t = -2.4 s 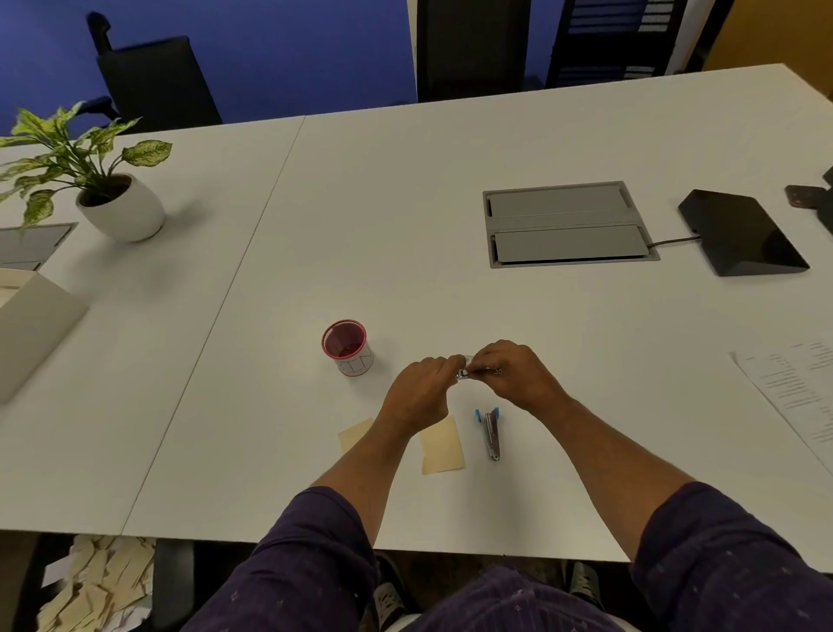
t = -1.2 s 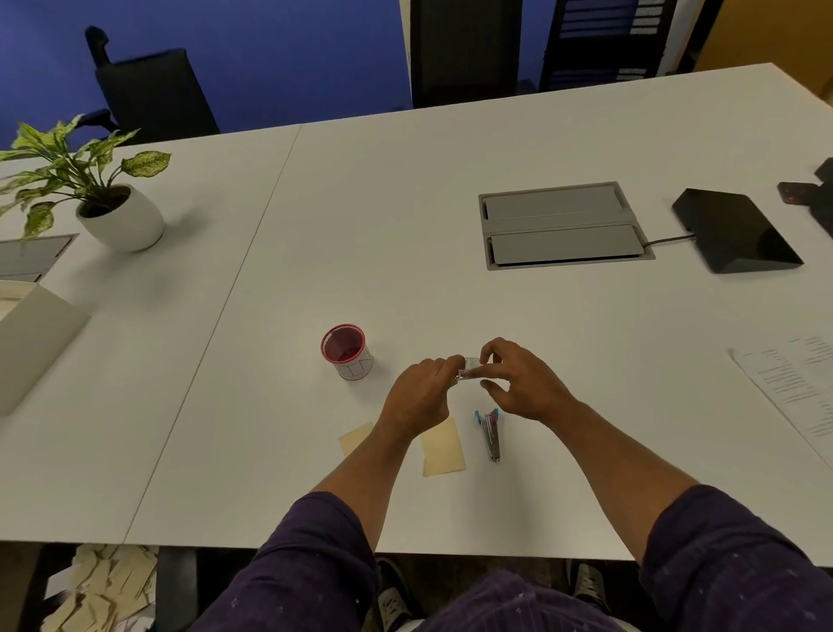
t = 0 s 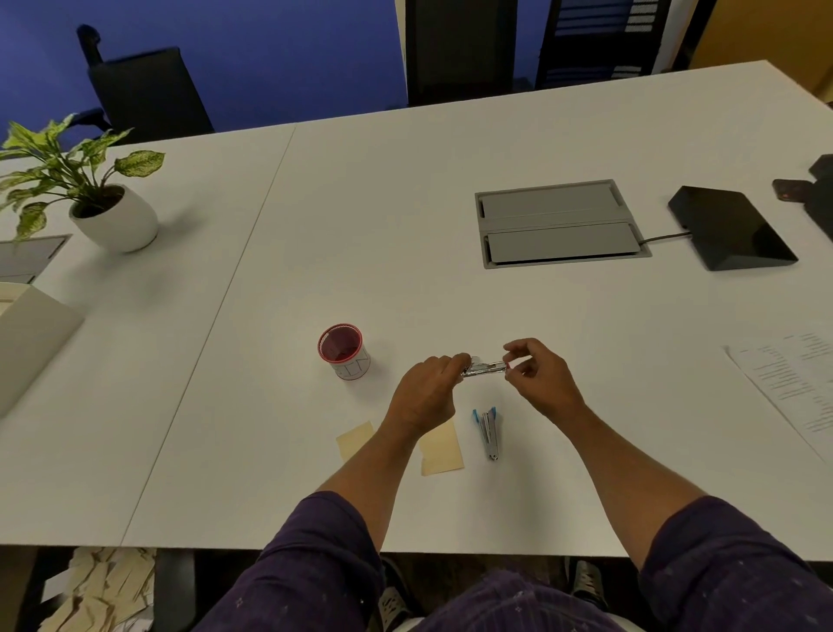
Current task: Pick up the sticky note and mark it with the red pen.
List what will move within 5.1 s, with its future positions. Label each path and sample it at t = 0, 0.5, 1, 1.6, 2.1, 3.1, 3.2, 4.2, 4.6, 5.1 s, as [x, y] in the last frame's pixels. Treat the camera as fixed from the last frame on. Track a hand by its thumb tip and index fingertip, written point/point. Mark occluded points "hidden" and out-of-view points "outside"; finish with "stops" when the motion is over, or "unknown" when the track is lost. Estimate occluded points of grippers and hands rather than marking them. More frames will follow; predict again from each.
pink and metal stapler: [482, 369] [482, 376] [466, 409] [471, 397] [475, 405] [477, 401] [476, 402] [466, 398] [454, 410] [443, 428]
yellow sticky note: [440, 448] [440, 448] [440, 448] [440, 448] [440, 448] [440, 448] [440, 448] [440, 448] [434, 429] [430, 427]
left hand: [452, 385]/[464, 365] [452, 390]/[463, 376] [461, 390]/[444, 385] [477, 414]/[474, 404] [484, 418]/[479, 410] [483, 408]/[484, 405] [481, 408]/[486, 405] [435, 422]/[438, 419] [436, 443]/[430, 415] [429, 450]/[429, 425]
right hand: [510, 373]/[506, 354] [500, 386]/[496, 370] [501, 404]/[493, 393] [470, 394]/[475, 380] [470, 397]/[474, 393] [468, 391]/[480, 393] [469, 391]/[480, 395] [458, 386]/[460, 390] [445, 422]/[454, 409] [449, 433]/[449, 421]

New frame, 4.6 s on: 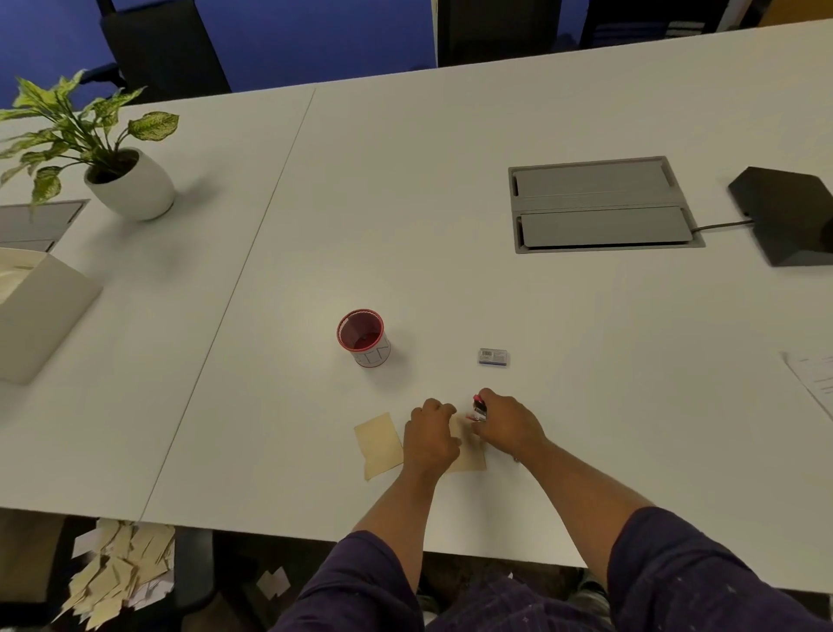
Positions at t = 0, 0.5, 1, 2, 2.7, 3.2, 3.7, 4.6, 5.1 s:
pink and metal stapler: [479, 408] [466, 425] [470, 423] [487, 388] [494, 400] [497, 398] [525, 373] [518, 368] [526, 364]
yellow sticky note: [467, 447] [464, 446] [458, 440] [464, 404] [465, 406] [473, 399] [469, 390] [475, 389] [479, 382]
left hand: [458, 441]/[452, 410] [450, 447]/[451, 421] [454, 434]/[450, 427] [455, 408]/[466, 399] [452, 401]/[463, 388] [470, 380]/[481, 391] [453, 376]/[464, 377] [456, 373]/[469, 375] [450, 375]/[455, 374]
right hand: [469, 420]/[479, 406] [472, 430]/[472, 417] [475, 435]/[475, 425] [483, 396]/[483, 392] [497, 409]/[493, 406] [507, 407]/[495, 403] [494, 375]/[502, 373] [489, 380]/[498, 376] [496, 372]/[504, 375]

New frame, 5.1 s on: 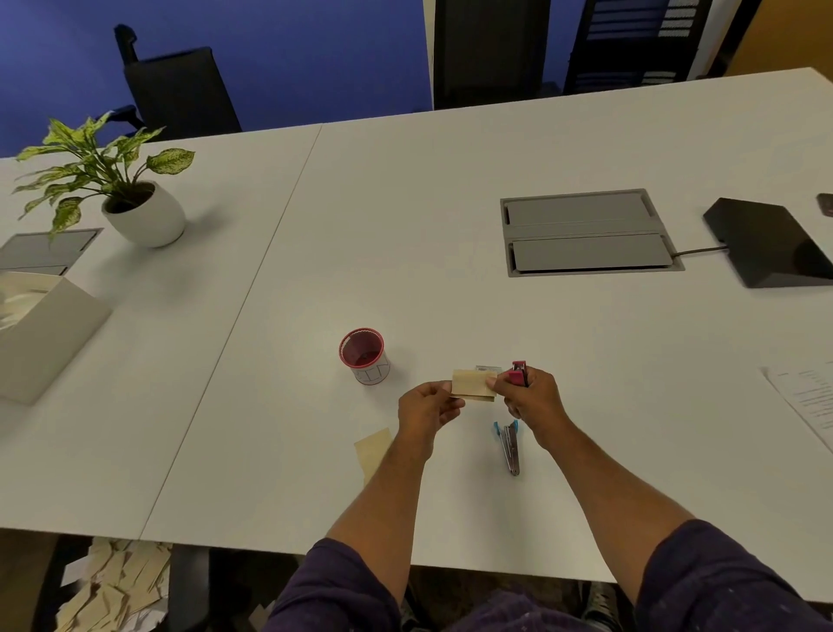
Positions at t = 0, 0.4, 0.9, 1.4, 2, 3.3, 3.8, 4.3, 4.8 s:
pink and metal stapler: [518, 377] [519, 379] [520, 378] [519, 379] [520, 372] [502, 410] [490, 404] [489, 405] [489, 398]
yellow sticky note: [472, 384] [473, 385] [482, 387] [478, 389] [485, 384] [457, 375] [461, 369] [474, 372] [479, 373]
left hand: [447, 389]/[452, 388] [452, 397]/[455, 389] [464, 381]/[466, 392] [469, 395]/[471, 393] [469, 388]/[478, 393] [452, 384]/[453, 387] [455, 377]/[456, 381] [469, 381]/[469, 382] [478, 386]/[479, 389]
right hand: [490, 384]/[498, 387] [489, 390]/[498, 387] [493, 392]/[502, 387] [491, 376]/[496, 382] [492, 375]/[498, 378] [497, 378]/[484, 396] [484, 392]/[473, 389] stops

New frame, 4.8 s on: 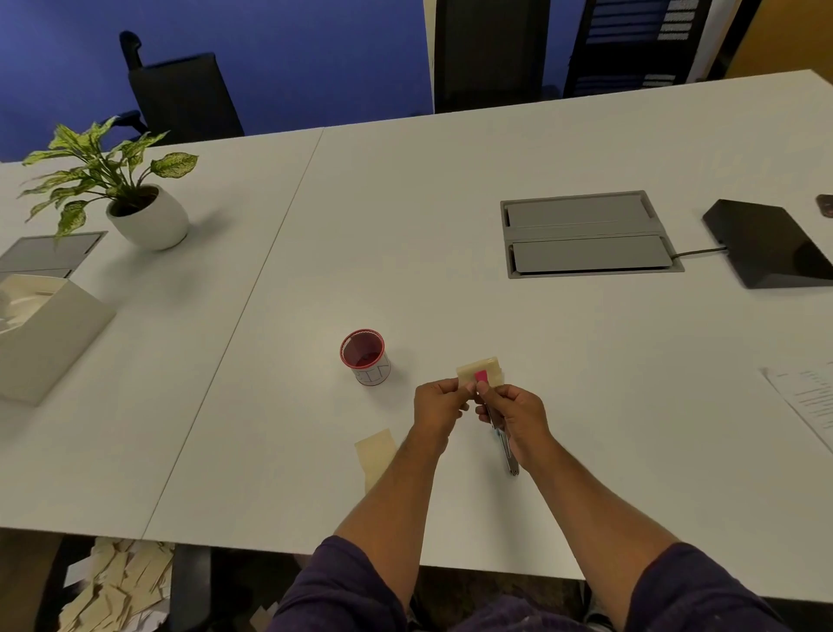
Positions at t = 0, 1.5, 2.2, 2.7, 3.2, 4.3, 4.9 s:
pink and metal stapler: [488, 397] [511, 392] [511, 383] [509, 378] [509, 378] [403, 324] [386, 334]
yellow sticky note: [479, 373] [475, 378] [472, 376] [463, 368] [461, 367] [377, 336] [366, 350]
left hand: [477, 386]/[479, 389] [466, 386]/[483, 396] [467, 375]/[467, 384] [451, 376]/[456, 372] [447, 375]/[452, 370] [367, 356]/[359, 347] [362, 372]/[360, 361]
right hand: [480, 385]/[477, 392] [483, 382]/[482, 393] [481, 377]/[490, 379] [481, 372]/[483, 375] [479, 371]/[484, 373] [386, 342]/[395, 340] [373, 351]/[382, 351]

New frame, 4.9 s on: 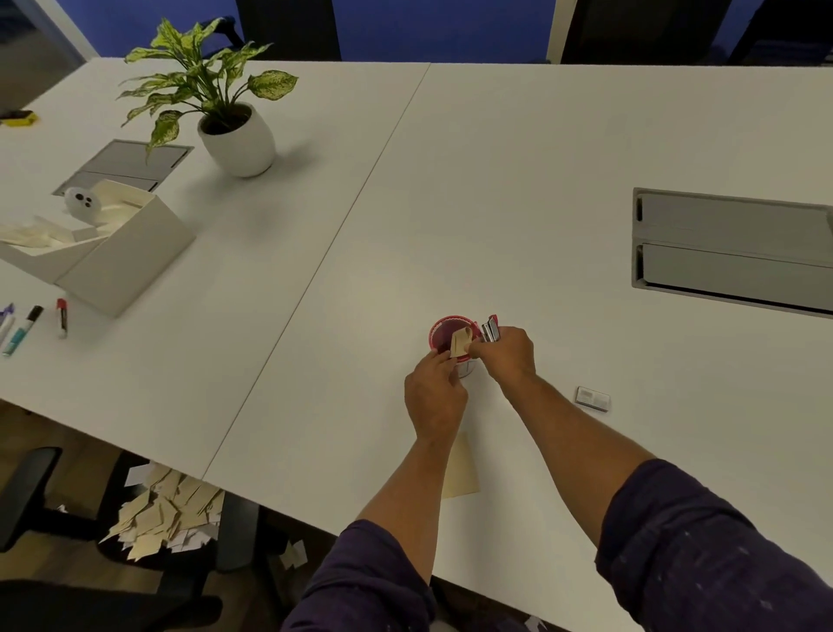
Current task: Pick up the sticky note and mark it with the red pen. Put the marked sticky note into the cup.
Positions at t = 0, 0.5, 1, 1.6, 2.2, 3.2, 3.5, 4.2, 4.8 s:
pink and metal stapler: [489, 331] [495, 336] [512, 362] [601, 431] [677, 499] [664, 506] [664, 505] [665, 506] [668, 519]
left hand: [456, 369]/[455, 356] [451, 372]/[454, 358] [490, 364]/[491, 359] [591, 426]/[589, 421] [666, 515]/[681, 511] [643, 522]/[648, 526] [651, 527]/[650, 532] [650, 528]/[649, 529] [650, 479]/[647, 492]
right hand: [471, 347]/[481, 349] [473, 346]/[485, 355] [493, 361]/[496, 370] [594, 419]/[578, 412] [649, 492]/[667, 491] [659, 512]/[660, 512] [665, 520]/[660, 514] [671, 525]/[665, 520] [657, 489]/[662, 497]

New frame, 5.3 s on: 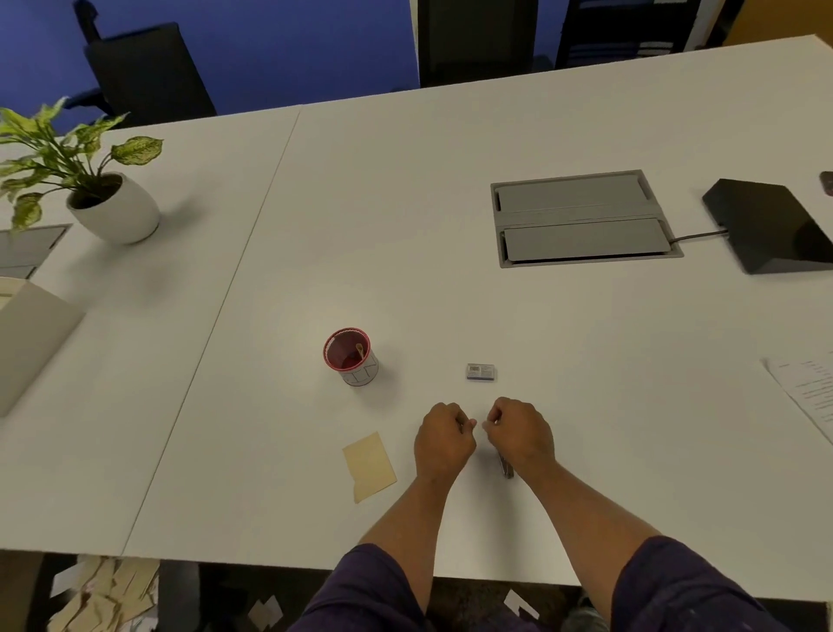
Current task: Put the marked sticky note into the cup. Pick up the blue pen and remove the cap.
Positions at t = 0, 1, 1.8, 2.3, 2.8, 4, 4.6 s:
blue and metal stapler: [504, 453] [461, 432] [450, 414] [454, 442] [442, 412] [479, 419] [467, 406]
left hand: [472, 419]/[465, 425] [461, 419]/[471, 417] [457, 394]/[469, 392] [421, 406]/[438, 405] [405, 391]/[419, 389] [455, 432]/[478, 400] [457, 390]/[448, 386]
right hand: [487, 423]/[492, 425] [460, 414]/[457, 405] [457, 384]/[454, 377] [502, 376]/[489, 387] [506, 392]/[486, 383] [492, 399]/[478, 392] [490, 381]/[478, 377]

